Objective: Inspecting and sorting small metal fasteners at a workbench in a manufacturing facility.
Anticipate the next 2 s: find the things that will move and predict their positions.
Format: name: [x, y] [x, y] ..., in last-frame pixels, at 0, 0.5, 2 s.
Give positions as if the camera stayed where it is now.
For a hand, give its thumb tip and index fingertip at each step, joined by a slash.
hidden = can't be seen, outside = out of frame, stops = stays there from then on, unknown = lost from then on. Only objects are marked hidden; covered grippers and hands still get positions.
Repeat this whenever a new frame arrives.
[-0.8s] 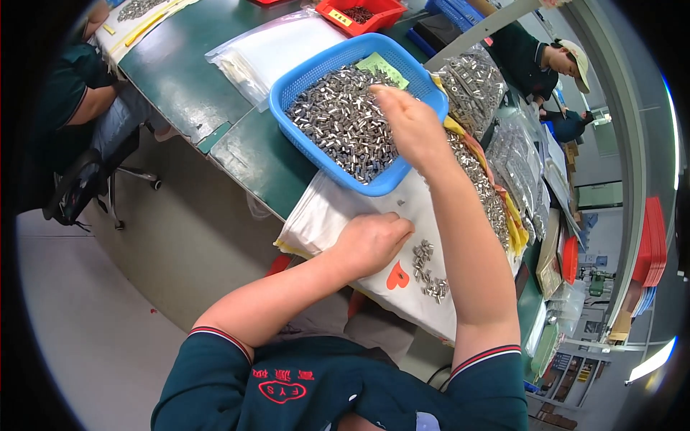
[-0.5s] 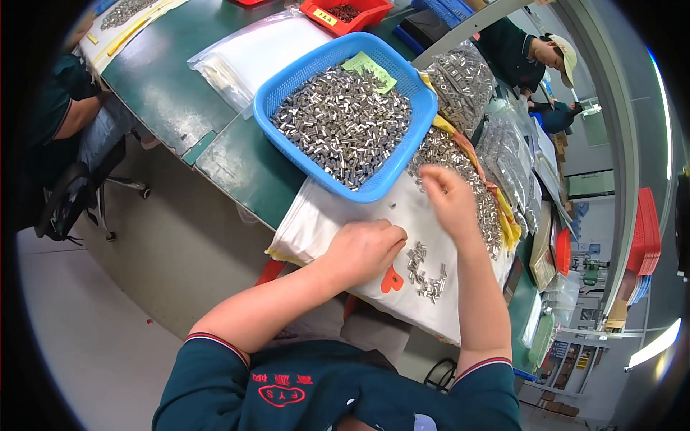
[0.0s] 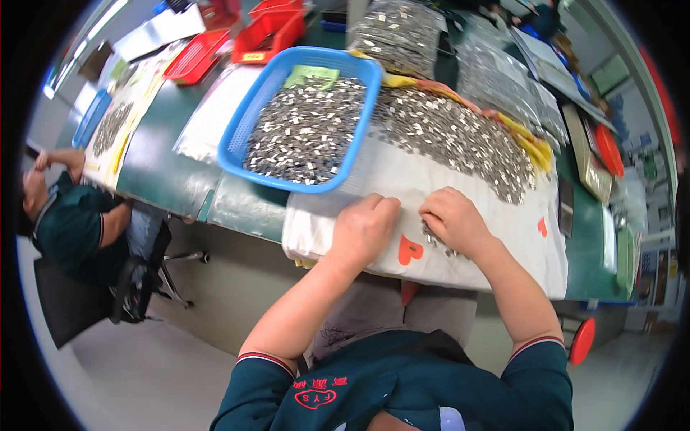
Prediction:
small bunch of metal fasteners: [437, 240] [473, 237] [472, 246]
left hand: [392, 213]/[394, 208] [385, 237]/[391, 227] [419, 264]/[435, 273]
right hand: [426, 216]/[425, 211] [409, 221]/[418, 209] [419, 248]/[421, 238]

